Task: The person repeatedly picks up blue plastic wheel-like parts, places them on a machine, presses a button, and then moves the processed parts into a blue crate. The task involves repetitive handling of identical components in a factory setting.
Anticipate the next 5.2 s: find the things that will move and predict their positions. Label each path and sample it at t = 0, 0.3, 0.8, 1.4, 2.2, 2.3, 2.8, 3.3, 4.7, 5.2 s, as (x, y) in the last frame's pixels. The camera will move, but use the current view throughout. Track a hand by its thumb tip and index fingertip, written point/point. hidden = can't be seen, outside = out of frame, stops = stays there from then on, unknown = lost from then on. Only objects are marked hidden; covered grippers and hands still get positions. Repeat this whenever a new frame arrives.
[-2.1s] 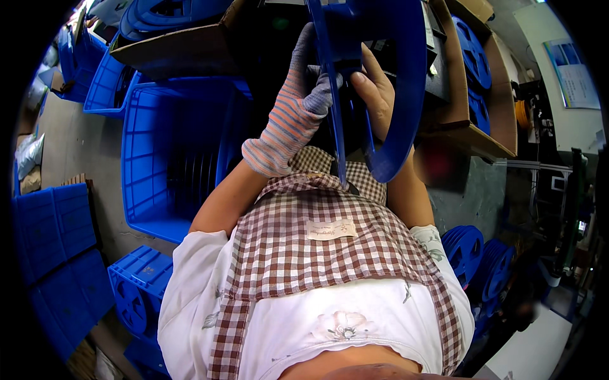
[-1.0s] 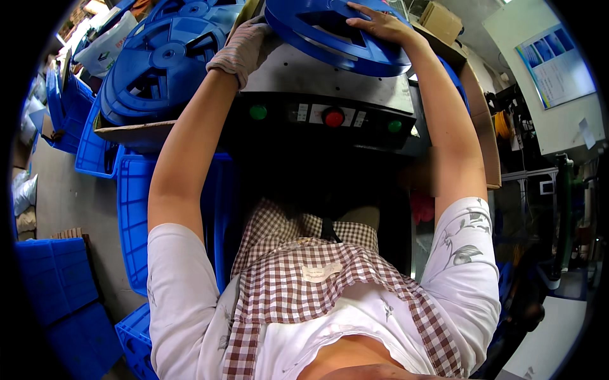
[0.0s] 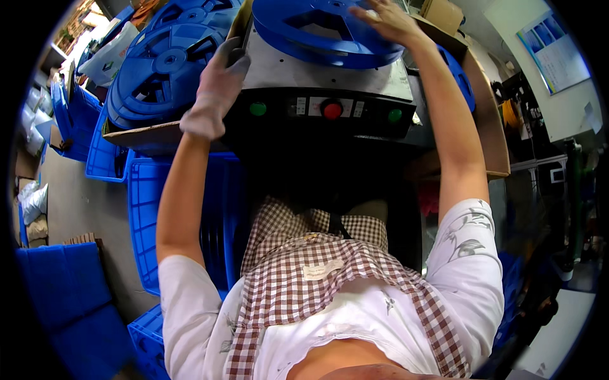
blue plastic reel: (328, 11) (328, 11) (328, 11) (328, 11) (312, 30) (313, 31) (148, 220) (181, 241) hidden hidden
blue plastic reel half with hub: (445, 81) (445, 81) (451, 70) (448, 64) (470, 156) (473, 154) (461, 113) (421, 121) (347, 172) (273, 160)
flat blue plastic reel half: (169, 62) (169, 62) (169, 62) (169, 62) (169, 62) (169, 62) hidden hidden (264, 138) (261, 185)
left hand: (249, 60)/(242, 44) (244, 106)/(221, 87) (228, 116)/(210, 103) (226, 120)/(210, 107) (281, 33)/(289, 22) (274, 27)/(278, 19) (114, 237)/(109, 228) (164, 211)/(160, 203) (248, 165)/(242, 151) (278, 190)/(270, 160)
right hand: (357, 13)/outside (393, 108)/(412, 81) (443, 73)/(448, 68) (454, 84)/(457, 76) (502, 224)/(490, 222) (505, 228)/(491, 229) (505, 192)/(493, 199) (515, 198)/(480, 200) (389, 204)/(399, 137) (301, 238)/(288, 229)

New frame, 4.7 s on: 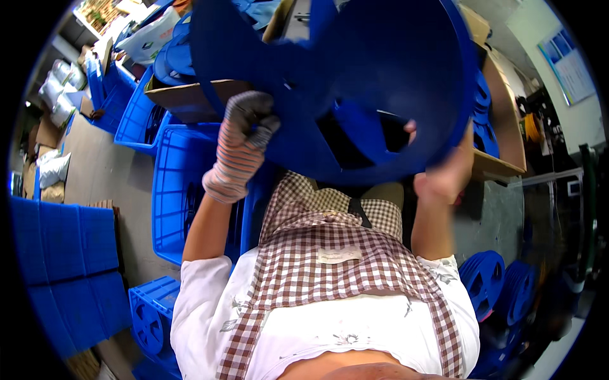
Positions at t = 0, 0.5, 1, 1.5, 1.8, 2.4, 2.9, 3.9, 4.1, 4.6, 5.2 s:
blue plastic reel half with hub: (381, 119) (297, 108) (380, 130) (333, 128) (324, 130) (340, 118) (351, 112) outside outside stops
flat blue plastic reel half: (290, 84) (281, 138) (324, 127) (289, 123) (287, 124) (296, 120) (307, 121) (374, 12) (375, 2) stops
left hand: (270, 120)/(265, 102) (300, 154)/(296, 124) (329, 147)/(301, 98) (310, 140)/(299, 110) (309, 140)/(301, 114) (320, 138)/(314, 117) (328, 138)/(310, 109) (293, 2)/outside outside (271, 36)/(254, 12) (251, 71)/(245, 60)
right hand: (428, 166)/(440, 99) (317, 209)/(303, 192) (335, 139)/(332, 114) (337, 133)/(340, 100) (333, 133)/(336, 100) (336, 134)/(337, 101) (335, 135)/(337, 99) (398, 3)/outside outside (451, 56)/(471, 26) (471, 81)/(478, 70)

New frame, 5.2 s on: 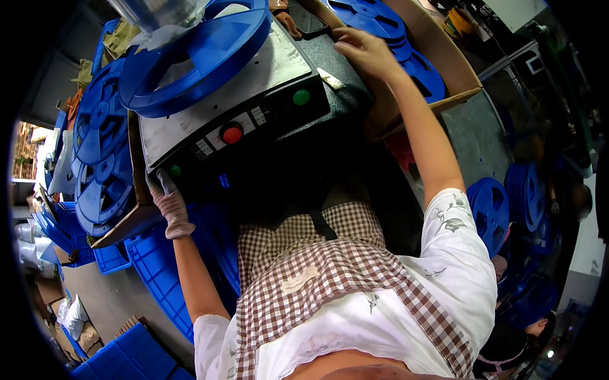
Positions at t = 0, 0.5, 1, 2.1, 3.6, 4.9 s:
blue plastic reel half with hub: (190, 46) (190, 46) (190, 46) (128, 305) hidden hidden
flat blue plastic reel half: (197, 62) (197, 62) (197, 62) (136, 306) hidden hidden
blue plastic reel half with hub: (366, 17) (374, 19) (401, 20) (507, 112) (396, 71) (257, 138)
flat blue plastic reel half: (103, 190) (103, 190) (103, 190) hidden (73, 210) (217, 174)
left hand: (162, 172)/(155, 165) (159, 190)/(151, 184) (162, 173)/(150, 165) (107, 319)/(96, 310) (57, 259)/(55, 251) (229, 204)/(177, 172)
right hand: (333, 48)/(337, 30) (382, 25)/(395, 22) (408, 27)/(422, 28) (490, 212)/(457, 164) (423, 152)/(336, 124) (210, 170)/(200, 124)

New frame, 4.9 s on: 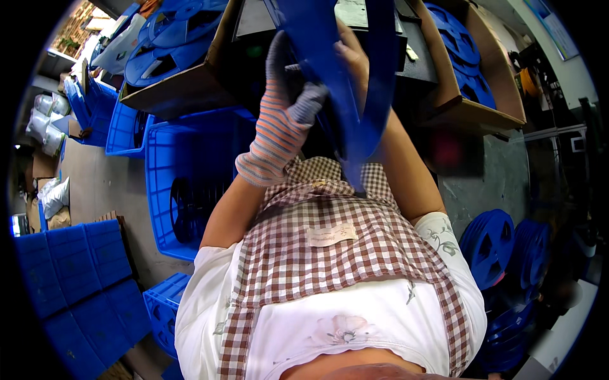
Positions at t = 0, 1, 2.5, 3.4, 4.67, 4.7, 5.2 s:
blue plastic reel half with hub: (357, 62) (323, 57) outside outside stops
flat blue plastic reel half: (314, 66) (269, 66) outside outside stops
open blue plastic crate: (198, 185) (198, 185) (198, 185) (198, 185) (224, 183) stops
left hand: (319, 92)/(278, 42) (296, 83)/(264, 44) outside (257, 59)/(235, 41) (255, 237)/(252, 229) (256, 238)/(252, 230) (247, 217)/(246, 212)
right hand: (335, 46)/(327, 17) (324, 58)/(316, 27) outside (393, 58)/(406, 31) (355, 116)/(356, 112) (355, 116)/(356, 112) (361, 106)/(361, 105)

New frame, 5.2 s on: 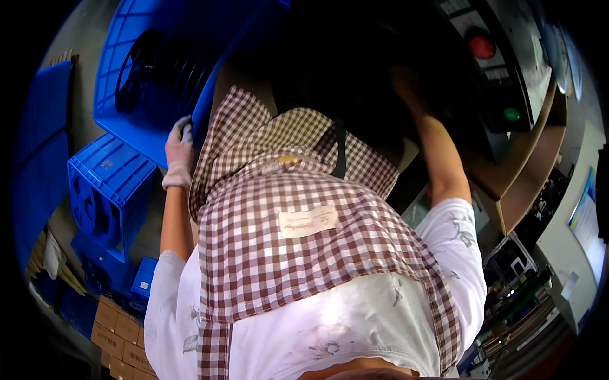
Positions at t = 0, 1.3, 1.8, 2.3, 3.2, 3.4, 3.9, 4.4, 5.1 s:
blue plastic reel: hidden (236, 44) (243, 27) (251, 22) outside outside (109, 54) (115, 75) (115, 75)
open blue plastic crate: (176, 71) (153, 102) (179, 86) (165, 74) stops
left hand: (188, 125)/(188, 117) (153, 91)/(172, 82) (170, 101)/(170, 96) (207, 91)/(185, 78) (147, 84)/(128, 80) (124, 68)/(101, 72) (152, 73)/(142, 70) (211, 93)/(208, 69) (179, 98)/(161, 81)
right hand: (390, 68)/(389, 66) (319, 13)/(279, 1) (330, 14)/(328, 16) (337, 26)/(340, 27) outside outside (124, 9)/(115, 21) (313, 20)/(301, 16) (362, 76)/(351, 65)

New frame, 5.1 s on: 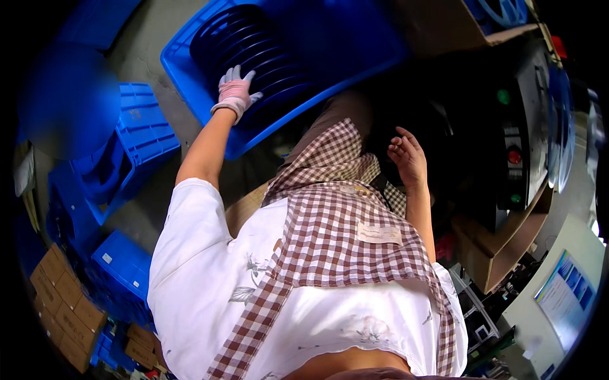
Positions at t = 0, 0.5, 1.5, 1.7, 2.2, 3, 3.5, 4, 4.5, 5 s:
blue plastic reel half with hub: (563, 128) (563, 128) (580, 138) (483, 73) (365, 54) (292, 64) (252, 94) (258, 114) (258, 114) hidden
flat blue plastic reel half: (554, 128) (554, 128) (570, 171) (420, 180) (346, 84) (292, 88) (258, 114) (261, 126) (261, 126) hidden
left hand: (257, 93)/(252, 71) (369, 66)/(381, 60) unknown
right hand: (404, 136)/(397, 128) (441, 185)/(440, 173) (514, 252)/(531, 243) (477, 195)/(516, 173) (390, 77)/(385, 58) (312, 62)/(299, 52) (270, 79)/(262, 76) (254, 126)/(241, 118) (400, 153)/(399, 142) (449, 207)/(453, 198)

